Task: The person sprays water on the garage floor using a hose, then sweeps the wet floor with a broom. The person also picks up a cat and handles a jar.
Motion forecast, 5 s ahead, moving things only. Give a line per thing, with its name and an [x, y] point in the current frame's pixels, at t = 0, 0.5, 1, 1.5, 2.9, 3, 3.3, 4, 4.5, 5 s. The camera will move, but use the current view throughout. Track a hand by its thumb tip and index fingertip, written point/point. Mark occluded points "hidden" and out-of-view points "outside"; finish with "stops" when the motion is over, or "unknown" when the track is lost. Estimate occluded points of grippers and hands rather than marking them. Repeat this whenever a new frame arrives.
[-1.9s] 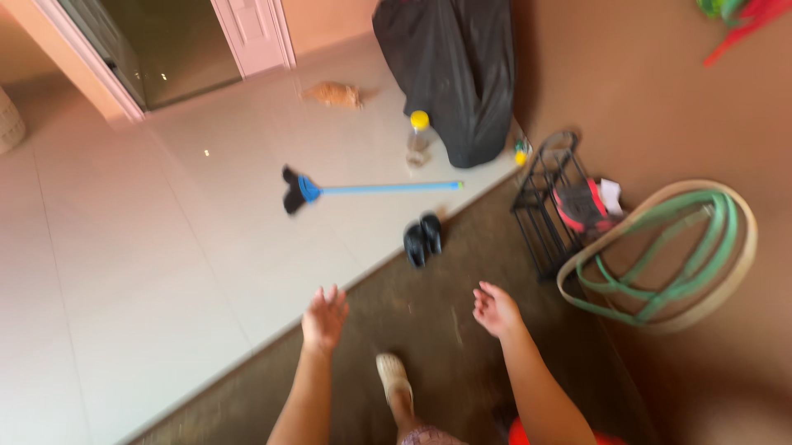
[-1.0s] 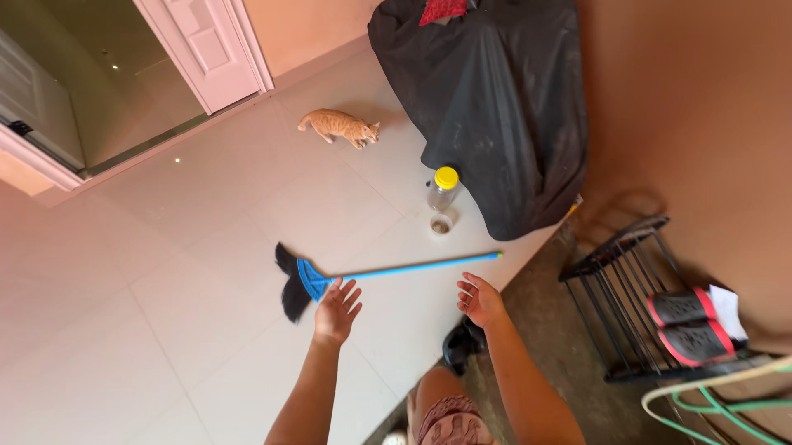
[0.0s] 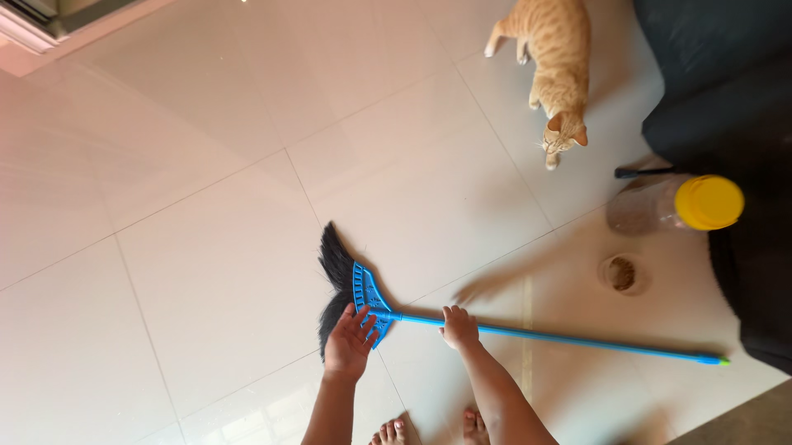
blue broom with black bristles: [476, 329] [464, 340] outside outside hidden hidden hidden hidden hidden hidden
left hand: [347, 316]/[353, 302] [382, 352]/[401, 349] [678, 391]/[707, 391] [757, 370]/[761, 374] outside outside outside outside outside outside
right hand: [441, 327]/[445, 306] [475, 342]/[470, 334] outside outside outside [776, 199]/outside outside outside outside outside

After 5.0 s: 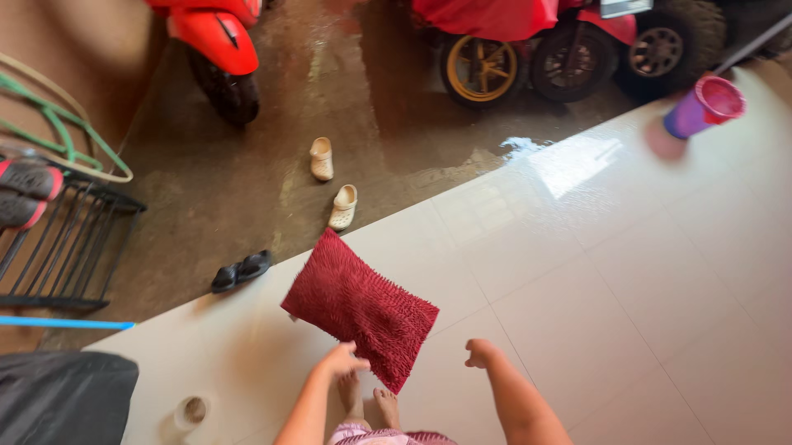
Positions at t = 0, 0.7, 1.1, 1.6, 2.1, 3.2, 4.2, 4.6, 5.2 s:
left hand: [373, 365]/[358, 338] [419, 180]/[424, 176] [513, 138]/[516, 139] [608, 145]/[608, 149] [690, 124]/[689, 127] [713, 19]/[715, 21] outside/[654, 3] [597, 40]/[590, 43] [586, 158]/[569, 159]
right hand: [462, 365]/[463, 344] [530, 239]/[530, 242] [592, 280]/[589, 284] [678, 289]/[673, 292] [751, 262]/[744, 266] [774, 110]/[767, 116] [738, 44]/[734, 49] [664, 27]/[658, 31] [571, 82]/[563, 89]

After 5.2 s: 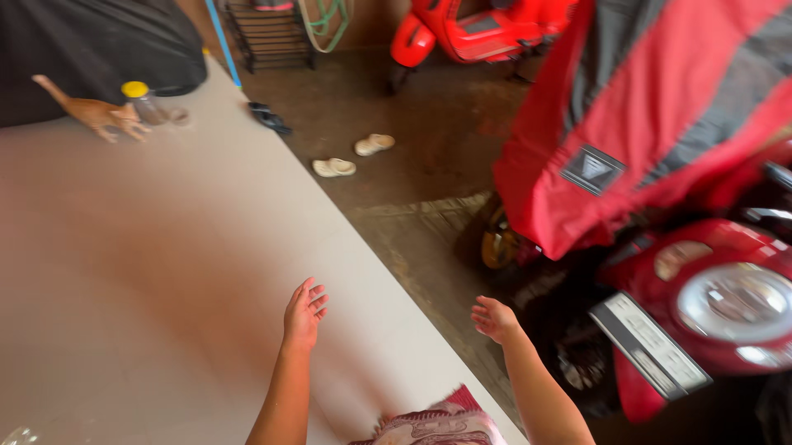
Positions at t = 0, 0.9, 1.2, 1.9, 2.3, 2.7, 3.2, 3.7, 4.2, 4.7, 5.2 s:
cream clog: [374, 145] [374, 145] [374, 145] [374, 145] [374, 145] [374, 145] [374, 145] [344, 159] [301, 176] [287, 151] [287, 151]
cream clog: [333, 167] [333, 167] [333, 167] [333, 167] [333, 167] [333, 167] [333, 167] [333, 167] [341, 196] [305, 175] [305, 175]
clear plastic jar of cat food: [147, 108] [147, 108] [147, 108] [147, 108] [147, 108] hidden hidden hidden hidden hidden [156, 139]
left hand: [304, 286]/[313, 278] [158, 229]/[169, 225] [139, 204]/[149, 202] [167, 113]/[173, 114] [235, 123]/[243, 127] [298, 172]/[302, 172] [319, 199]/[323, 200] [315, 198]/[313, 188] [300, 202]/[301, 193] [276, 175]/[278, 171] [169, 133]/[135, 129]
right hand: [478, 294]/[476, 295] [286, 164]/[286, 168] [285, 157]/[285, 161] [265, 133]/[267, 138] [306, 152]/[310, 156] [349, 194]/[350, 198] [387, 204]/[399, 201] [359, 199]/[359, 198] [353, 227]/[363, 228] [329, 198]/[340, 185] [210, 140]/[214, 134]

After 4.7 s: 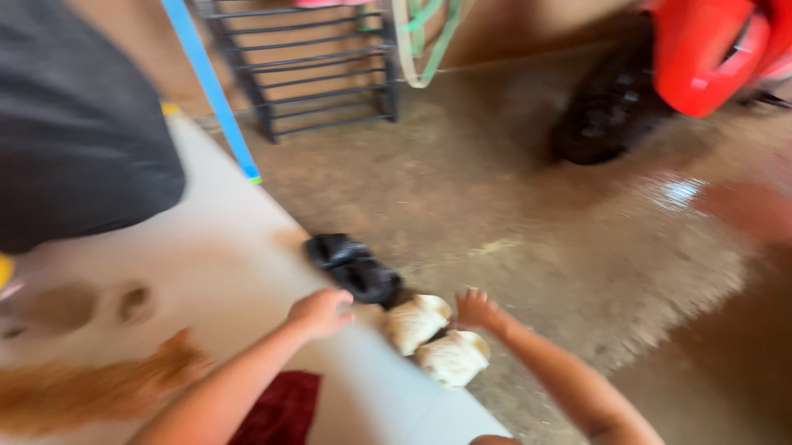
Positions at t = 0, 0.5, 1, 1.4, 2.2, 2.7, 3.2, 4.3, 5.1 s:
clear plastic jar of cat food: hidden outside outside outside [73, 358] [73, 338] [73, 327] [62, 304] [1, 245]
yellow jar lid: [4, 269] outside outside [27, 263] [93, 235] [137, 273] [132, 272] [69, 278] [43, 225]
left hand: [352, 319]/[348, 301] [79, 252]/outside [130, 274]/[45, 277] [151, 308]/[85, 266] [136, 315]/[173, 295] [138, 282]/[169, 285] [136, 276]/[168, 282] [200, 309]/[128, 291] [151, 251]/[82, 250]
right hand: [445, 326]/[455, 292] [184, 255]/[191, 233] [42, 273]/[42, 217] [89, 286]/[108, 239] [160, 226]/[162, 207] [165, 248]/[201, 244] [162, 248]/[196, 243] [104, 288]/[152, 249] [99, 280]/[90, 234]

